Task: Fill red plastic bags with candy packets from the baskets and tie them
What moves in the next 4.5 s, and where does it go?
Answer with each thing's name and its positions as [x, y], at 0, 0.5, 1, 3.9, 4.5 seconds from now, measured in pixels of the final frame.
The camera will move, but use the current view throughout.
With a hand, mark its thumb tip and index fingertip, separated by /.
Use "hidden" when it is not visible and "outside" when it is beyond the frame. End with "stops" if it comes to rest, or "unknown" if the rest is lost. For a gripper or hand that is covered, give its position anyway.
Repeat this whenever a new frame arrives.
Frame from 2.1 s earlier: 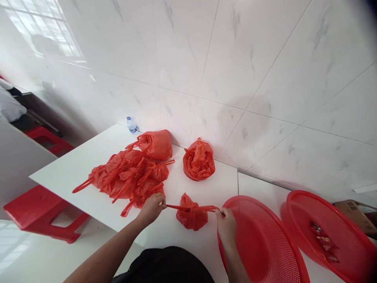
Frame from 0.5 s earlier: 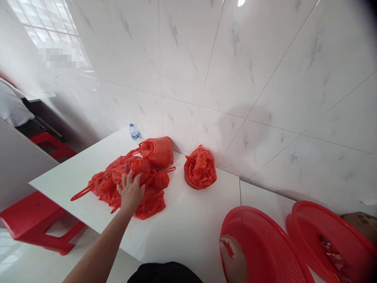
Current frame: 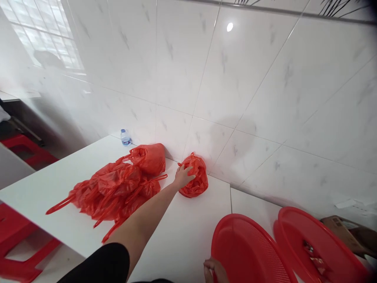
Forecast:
red plastic bag: [190, 166] [212, 191] [205, 239] [179, 241] [198, 260]
red plastic basket: [250, 253] [250, 253] [250, 253] [249, 253] [331, 252]
red plastic basket: [318, 247] [318, 247] [318, 247] [318, 247] [362, 261]
left hand: [194, 176]/[192, 169] [196, 218]/[205, 204] [187, 233]/[185, 216] [184, 227]/[187, 212] [214, 251]/[206, 230]

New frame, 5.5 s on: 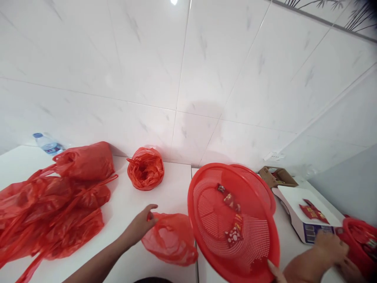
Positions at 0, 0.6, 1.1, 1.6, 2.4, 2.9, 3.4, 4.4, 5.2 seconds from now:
red plastic bag: [171, 238] [126, 232] [133, 223] [148, 228] [145, 225] [145, 226] [143, 226] [135, 230] [129, 237]
red plastic basket: [233, 223] [223, 235] [213, 246] stops
handful of candy packets: [234, 233] [223, 251] [209, 274] [211, 258] [122, 230] [129, 229] [125, 226] [83, 246] hidden
handful of candy packets: [228, 199] [225, 214] [221, 231] [221, 231] [221, 231] [218, 219] [211, 221] [123, 224] hidden
left hand: [157, 218]/[159, 207] [126, 208]/[130, 204] [126, 196]/[131, 185] [134, 213]/[140, 203] [131, 216]/[145, 204] [128, 213]/[141, 203] [125, 213]/[139, 203] [110, 211]/[125, 200] [104, 225]/[123, 209]

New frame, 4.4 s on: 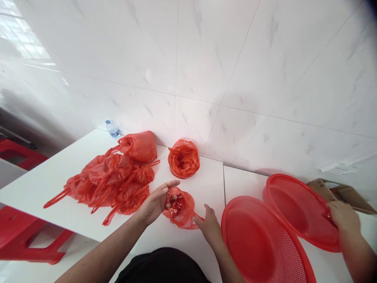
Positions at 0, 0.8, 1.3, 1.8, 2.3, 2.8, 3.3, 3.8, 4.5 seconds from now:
red plastic bag: [181, 209] [182, 213] [182, 238] [180, 234] [185, 232] [186, 225] [182, 220] [166, 230] [98, 167]
left hand: [169, 189]/[178, 182] [164, 198]/[176, 189] [186, 215]/[196, 214] [182, 212]/[184, 216] [182, 214]/[183, 216] [172, 223]/[172, 226] [159, 230]/[164, 227] [157, 223]/[164, 221] [118, 182]/[111, 169]
right hand: [198, 216]/[203, 206] [219, 199]/[219, 207] [184, 212]/[188, 225] [193, 205]/[184, 217] [190, 214]/[189, 210] [200, 203]/[196, 204] [201, 206]/[202, 203] [182, 223]/[180, 223] [188, 229]/[190, 233]

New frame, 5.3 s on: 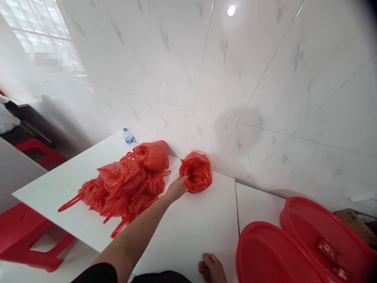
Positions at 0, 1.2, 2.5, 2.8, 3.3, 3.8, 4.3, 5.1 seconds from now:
red plastic bag: hidden [188, 170] [174, 181] [185, 191] [198, 211] [212, 231] [216, 216] [197, 216]
bundle of empty red bags: [196, 172] [196, 172] [199, 179] [198, 177] [197, 174] [197, 176] [200, 179] [200, 179]
left hand: [186, 188]/[188, 177] [186, 182]/[189, 181] [168, 175]/[171, 173] [181, 185]/[185, 184] [196, 185]/[193, 179] [198, 191]/[198, 186] [201, 217]/[200, 218] [181, 207]/[178, 208]

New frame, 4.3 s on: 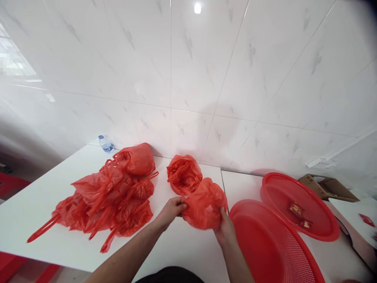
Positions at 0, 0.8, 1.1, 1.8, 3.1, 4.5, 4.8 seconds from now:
red plastic bag: [204, 204] [187, 209] [184, 228] [189, 243] [199, 225] [189, 243] [199, 248]
left hand: [190, 208]/[189, 210] [171, 204]/[168, 206] [179, 213]/[177, 197] [188, 227]/[187, 215] [180, 214]/[184, 225] [172, 208]/[169, 210] [186, 215]/[180, 218]
right hand: [219, 205]/[213, 203] [190, 239]/[189, 241] [195, 252]/[189, 260] [201, 268]/[199, 279] [222, 232]/[223, 220] [202, 262]/[196, 251] [239, 240]/[235, 234]

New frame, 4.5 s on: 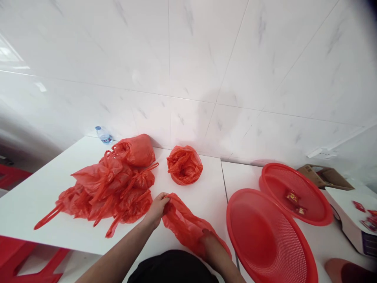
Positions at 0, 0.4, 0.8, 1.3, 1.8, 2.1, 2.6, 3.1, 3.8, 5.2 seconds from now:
red plastic bag: [190, 229] [199, 234] [200, 230] [198, 234] [202, 237] [207, 241] [194, 246] [206, 249] [203, 245] [202, 200]
red plastic basket: [296, 193] [296, 193] [296, 193] [298, 186] [301, 178] [244, 187] [208, 197] [202, 197] [238, 219] [275, 227]
red plastic basket: [271, 238] [271, 238] [271, 238] [271, 238] [271, 238] [271, 238] [277, 225] [279, 223] [311, 190] [311, 190]
red and gold candy packets: [295, 202] [295, 202] [295, 202] [294, 193] [293, 182] [244, 177] [198, 200] [193, 201] [216, 212] hidden
left hand: [173, 197]/[169, 199] [186, 204]/[181, 207] [186, 203]/[182, 205] [180, 207]/[176, 210] [189, 209]/[188, 209] [202, 212]/[204, 206] [188, 215]/[190, 213] [184, 215]/[187, 215] [203, 230]/[201, 216] [192, 198]/[192, 197]
right hand: [202, 246]/[196, 236] [238, 227]/[234, 221] [305, 224]/[303, 225] unknown

